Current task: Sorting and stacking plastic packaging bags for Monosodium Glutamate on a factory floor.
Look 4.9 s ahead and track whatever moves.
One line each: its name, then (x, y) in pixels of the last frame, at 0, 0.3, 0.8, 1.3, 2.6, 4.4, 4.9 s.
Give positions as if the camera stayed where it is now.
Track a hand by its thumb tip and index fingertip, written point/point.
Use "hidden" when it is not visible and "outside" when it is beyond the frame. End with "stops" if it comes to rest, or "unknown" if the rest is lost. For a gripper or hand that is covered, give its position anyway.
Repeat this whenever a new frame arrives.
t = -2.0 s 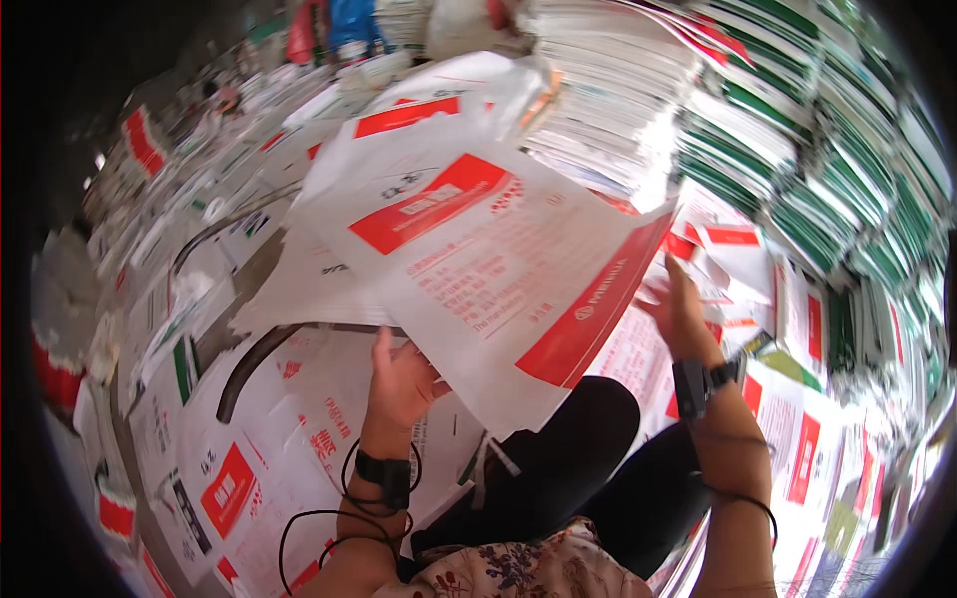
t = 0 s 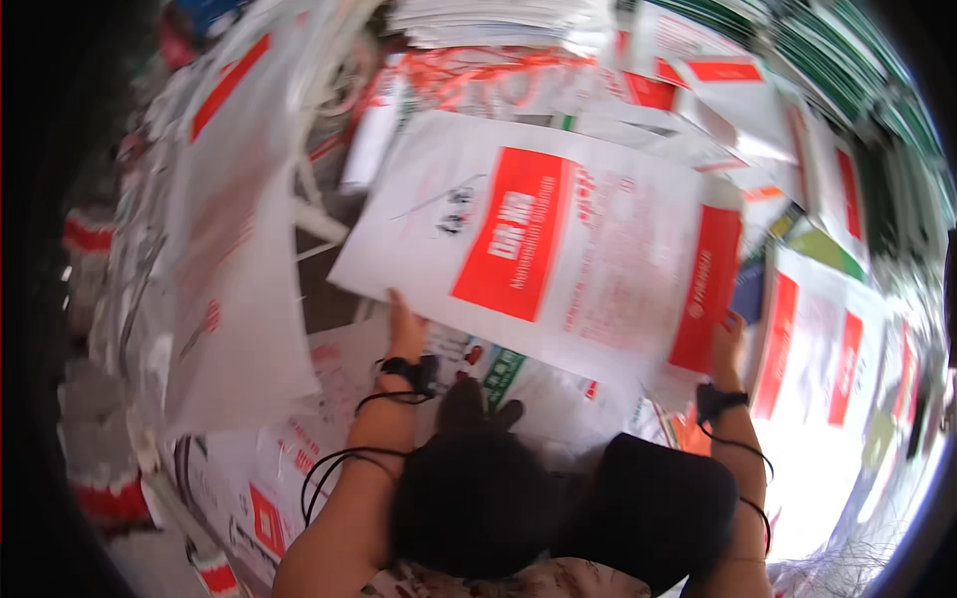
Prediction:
bunch of white and red MSG bags: (550, 247) (573, 253) (570, 250) (573, 242) (570, 249) (560, 241) (573, 246)
left hand: (417, 288)/(418, 284) (422, 278)/(433, 300) (402, 287)/(415, 289) (438, 305)/(427, 289) (417, 289)/(423, 279) (436, 309)/(441, 302) (429, 299)/(436, 297)
right hand: (724, 323)/(734, 313) (725, 335)/(731, 333) (726, 334)/(729, 330) (729, 327)/(730, 328) (734, 340)/(742, 329) (721, 351)/(727, 346) (722, 367)/(728, 362)

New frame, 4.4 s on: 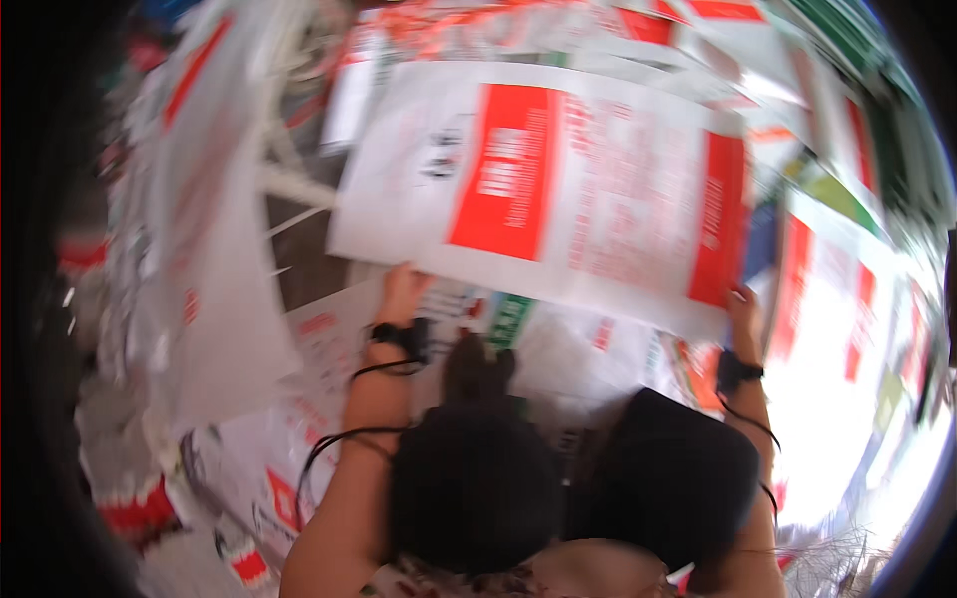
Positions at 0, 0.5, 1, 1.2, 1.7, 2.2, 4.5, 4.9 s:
bunch of white and red MSG bags: (546, 182) (557, 185) (547, 183) (560, 168) stops
bunch of white and red MSG bags: (206, 224) (206, 224) (206, 224) (206, 224) (206, 224) (161, 220) (934, 325) hidden
left hand: (421, 268)/(426, 260) (413, 258)/(420, 256) (423, 259)/(409, 244) (411, 266)/(404, 261) (197, 396)/(211, 357) (177, 356)/(165, 314) (295, 195)/(304, 142) (329, 169)/(344, 143)
right hand: (727, 290)/(733, 284) (731, 307)/(736, 302) (719, 314)/(731, 291) (714, 312)/(726, 289) (392, 368)/(342, 291) (145, 288)/(136, 274) unknown

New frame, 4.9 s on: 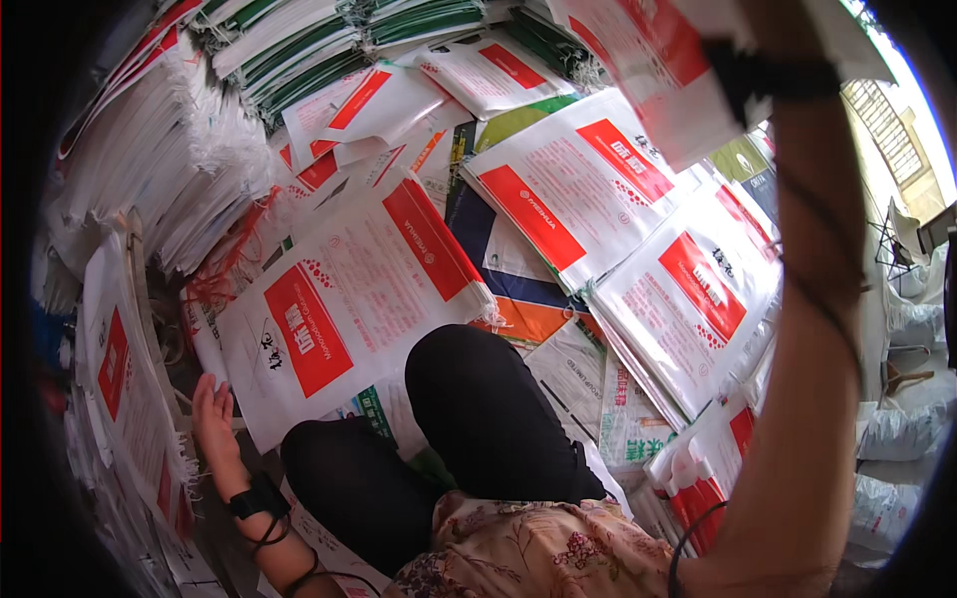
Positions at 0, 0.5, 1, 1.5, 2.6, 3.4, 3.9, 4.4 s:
bunch of white and red MSG bags: (688, 60) (590, 177) (588, 175) (579, 174) stops
left hand: (204, 390)/(205, 377) (252, 425)/(254, 419) (229, 418)/(231, 411) (209, 463)/(198, 430) unknown
right hand: outside (568, 246)/(570, 240) (525, 249)/(526, 239) (484, 333)/(478, 328) (317, 384)/(313, 378) unknown

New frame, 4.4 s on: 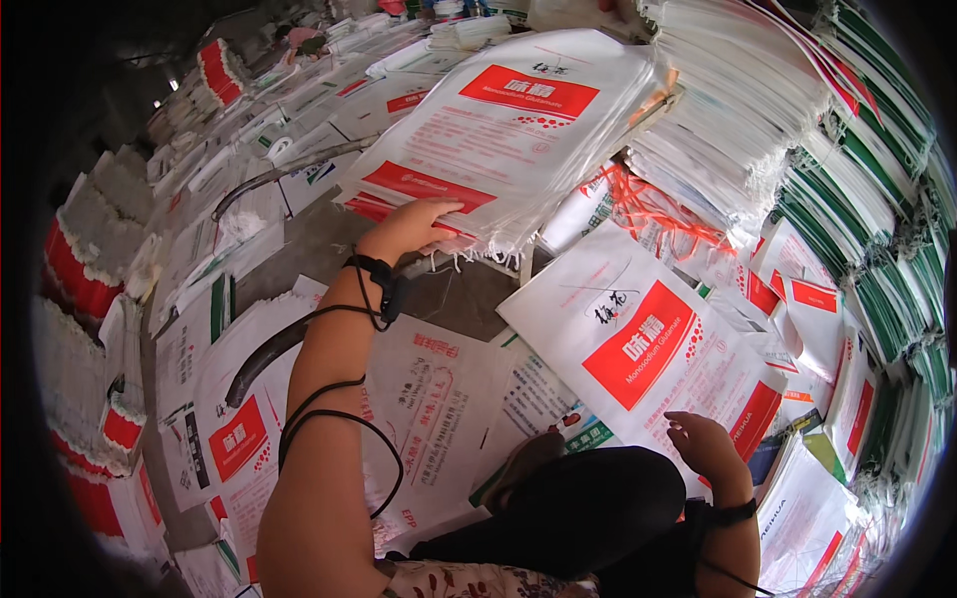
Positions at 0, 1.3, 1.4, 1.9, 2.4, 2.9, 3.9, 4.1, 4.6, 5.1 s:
bunch of white and red MSG bags: (501, 132) (463, 202) (463, 202) (454, 197) (446, 201) (425, 159) (613, 83) (684, 129) (904, 351) (849, 545)
bunch of white and red MSG bags: hidden hidden hidden hidden hidden (417, 254) (417, 254) (431, 216) (501, 223) (527, 178)
left hand: (448, 233)/(459, 207) (492, 360)/(484, 343) (449, 313)/(458, 305) (448, 309)/(453, 290) (432, 311)/(455, 294) (439, 312)/(454, 298) (441, 316)/(427, 296) (467, 304)/(402, 277) (444, 328)/(416, 288) (415, 314)/(409, 282)
right hand: (673, 432)/(670, 417) (679, 342)/(669, 325) (619, 312)/(610, 290) (508, 298)/(495, 270) (513, 328)/(483, 300) (537, 235)/(522, 210) (813, 156)/(815, 132) (927, 204)/(928, 171) unknown

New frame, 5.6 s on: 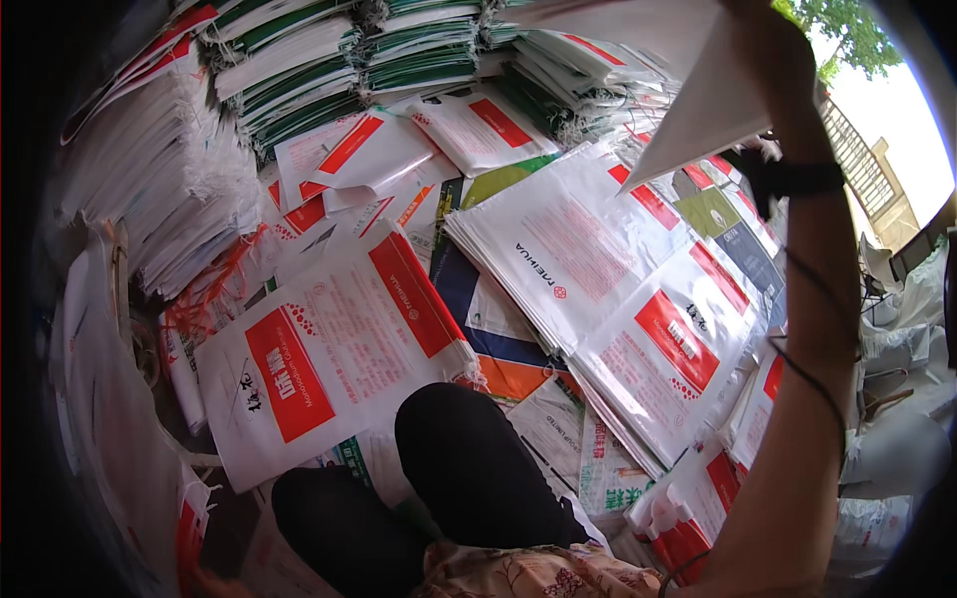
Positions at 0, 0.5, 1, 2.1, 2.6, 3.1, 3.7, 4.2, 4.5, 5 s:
bunch of white and red MSG bags: (673, 60) (598, 228) (600, 231) (555, 254) stops
bunch of white and red MSG bags: (127, 426) (127, 408) (125, 398) (136, 449) (139, 490) (121, 501) (136, 515) (112, 523) (133, 509) (141, 459)
left hand: (205, 536)/(183, 525) (187, 501)/(169, 486) (193, 485)/(179, 469) (204, 569)/(195, 556) (205, 562)/(199, 558) (202, 561)/(199, 572) (206, 561)/(197, 559) (204, 568)/(203, 569) (200, 560)/(197, 558) (203, 567)/(195, 555)
right hand: (737, 23)/outside (576, 291)/(575, 277) (580, 276)/(579, 269) (487, 285)/(487, 276) (186, 502)/(169, 487) (141, 474)/(128, 478) (201, 530)/(190, 526) (152, 512)/(140, 537) (210, 540)/(197, 541) (222, 567)/(210, 555)

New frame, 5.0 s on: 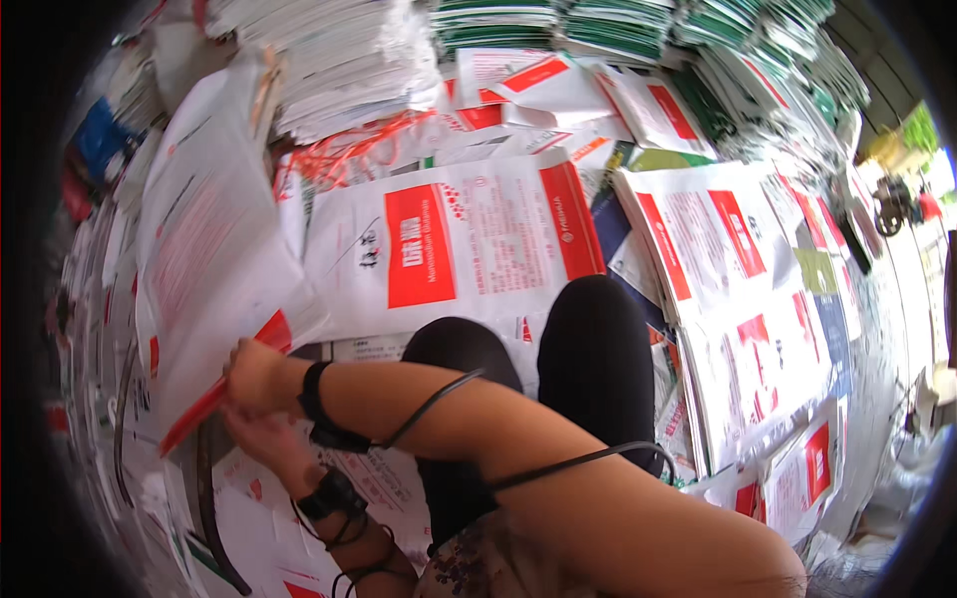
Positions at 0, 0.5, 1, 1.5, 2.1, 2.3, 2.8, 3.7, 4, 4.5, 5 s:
bunch of white and red MSG bags: (217, 269) (214, 252) (218, 244) (201, 245) (174, 319) (167, 323) (165, 318) (298, 170) (377, 116) (601, 244) (575, 284)
left hand: (236, 406)/(230, 392) (209, 417)/(217, 400) (241, 393)/(238, 377) (212, 397)/(195, 401) (236, 373)/(231, 364) (233, 363)/(231, 352) (239, 367)/(244, 363) (199, 362)/(131, 401) (296, 310)/(279, 288) (413, 276)/(386, 243) (399, 342)/(379, 322)
right hand: (260, 414)/(251, 396) (224, 411)/(227, 404) (224, 401)/(222, 392) (242, 301)/(219, 297) (256, 364)/(226, 368) (251, 358)/(223, 358) (254, 310)/(226, 312) unknown

